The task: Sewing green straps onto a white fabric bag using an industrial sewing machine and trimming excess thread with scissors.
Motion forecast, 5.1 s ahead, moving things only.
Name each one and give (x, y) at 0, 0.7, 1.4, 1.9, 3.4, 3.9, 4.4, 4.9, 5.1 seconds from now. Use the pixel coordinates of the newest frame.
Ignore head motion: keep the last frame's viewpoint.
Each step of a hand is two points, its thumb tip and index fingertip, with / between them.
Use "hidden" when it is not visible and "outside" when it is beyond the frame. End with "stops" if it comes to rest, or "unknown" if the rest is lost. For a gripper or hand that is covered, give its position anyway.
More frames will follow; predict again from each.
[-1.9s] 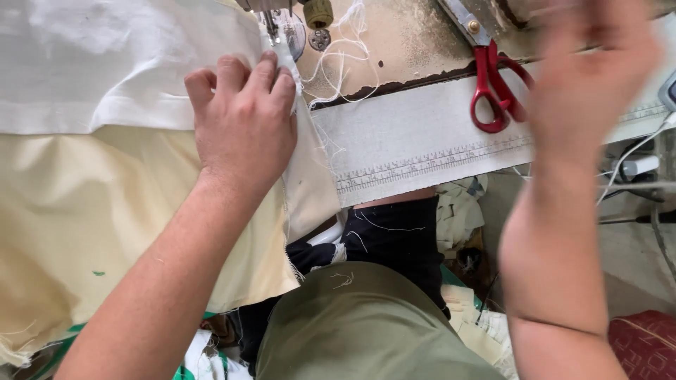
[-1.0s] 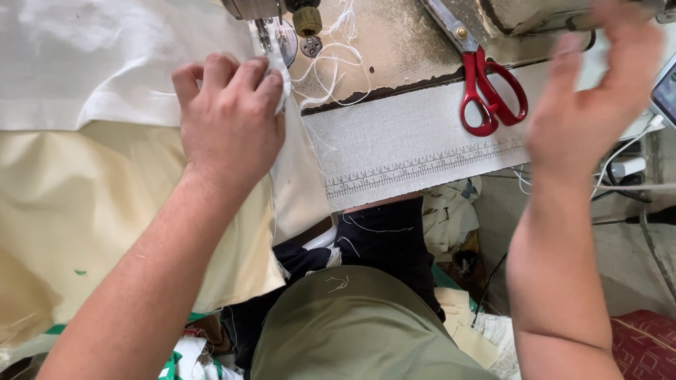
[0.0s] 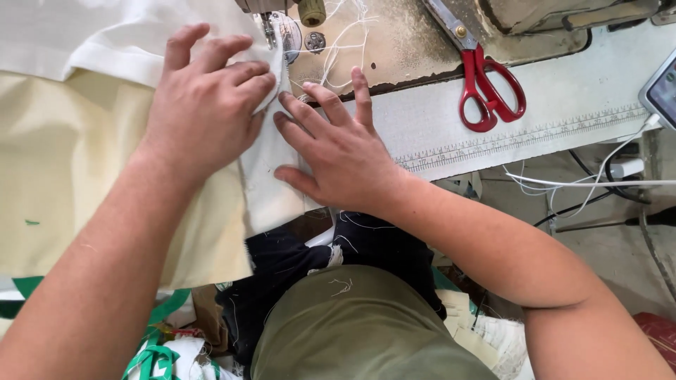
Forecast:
white and cream fabric bag with green straps: (111, 90) (121, 85) (121, 88) (126, 65) (120, 95) (127, 107) (136, 63) (125, 85) (132, 67)
left hand: (262, 91)/(267, 85) (274, 98)/(281, 58) (120, 106)/(121, 119) (142, 64)/(149, 68) (273, 140)/(277, 116) (283, 139)/(291, 115) (238, 200)/(168, 99) (131, 175)/(132, 163) (205, 143)/(152, 112)
right hand: (274, 172)/(278, 115) (290, 100)/(289, 56) (295, 197)/(285, 168) (276, 214)/(275, 153) (290, 176)/(295, 125) (287, 170)/(303, 133) (318, 249)/(308, 233) (276, 249)/(290, 259) (277, 246)/(308, 261)

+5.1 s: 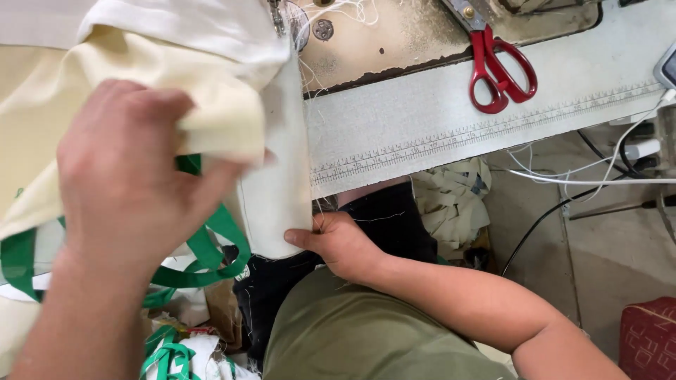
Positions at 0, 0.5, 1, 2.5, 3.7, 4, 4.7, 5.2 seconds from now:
white and cream fabric bag with green straps: (143, 58) (144, 70) (141, 91) (137, 68) (130, 62) (113, 39) (66, 47) (91, 52)
left hand: (216, 129)/(164, 98) (274, 191)/(310, 170) (265, 193)/(301, 178) (286, 165)/(293, 135) (275, 168)/(295, 147) (277, 150)/(289, 127) (266, 165)/(285, 143) (263, 127)/(278, 98)
right hand: (288, 236)/(319, 249) (284, 232)/(279, 230) (285, 231)/(285, 238) (300, 101)/(292, 99) (293, 101)/(287, 100) (291, 81)/(285, 85) (322, 125)/(306, 83) (309, 167)/(312, 144)

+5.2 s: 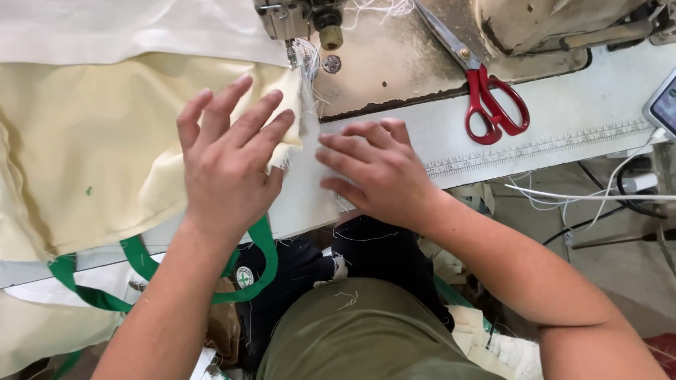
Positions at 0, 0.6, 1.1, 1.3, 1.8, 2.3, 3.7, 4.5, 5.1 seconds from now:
white and cream fabric bag with green straps: (137, 74) (158, 70) (169, 54) (168, 63) (167, 66) (166, 53) (167, 40) outside (121, 4)
left hand: (277, 143)/(293, 118) (292, 163)/(306, 141) (277, 122)/(290, 123) (280, 129)/(294, 129) (300, 155)/(312, 151) (284, 131)/(304, 119) (295, 118)/(299, 114) (306, 121)/(299, 125) (304, 125)/(299, 130)
right hand: (317, 180)/(320, 160) (308, 190)/(319, 174) (332, 143)/(326, 129) (334, 160)/(329, 155) (332, 177)/(320, 176) (335, 128)/(326, 128) (327, 140)/(309, 128) (319, 145)/(311, 134) (360, 149)/(344, 130)

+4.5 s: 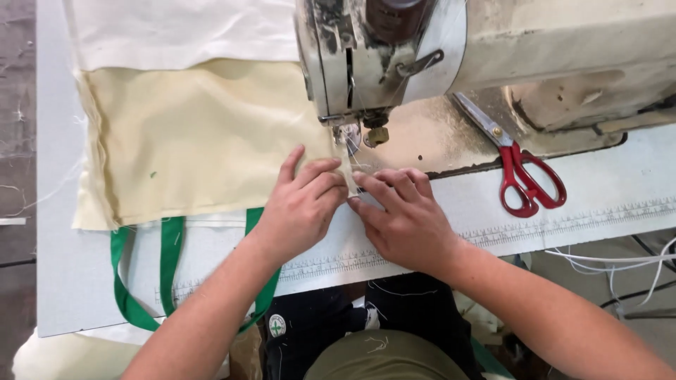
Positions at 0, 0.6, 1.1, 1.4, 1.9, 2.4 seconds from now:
white and cream fabric bag with green straps: (201, 79) (212, 102) (223, 119) (227, 112) (222, 97) (219, 101)
left hand: (351, 192)/(344, 195) (348, 194)/(343, 197) (353, 191)/(344, 197) (346, 190)/(341, 195) (332, 165)/(336, 165) (318, 164)/(338, 167)
right hand: (361, 213)/(354, 203) (399, 218)/(385, 200) (377, 198)/(361, 190) (371, 195)/(357, 194) (386, 209)/(359, 183) unknown

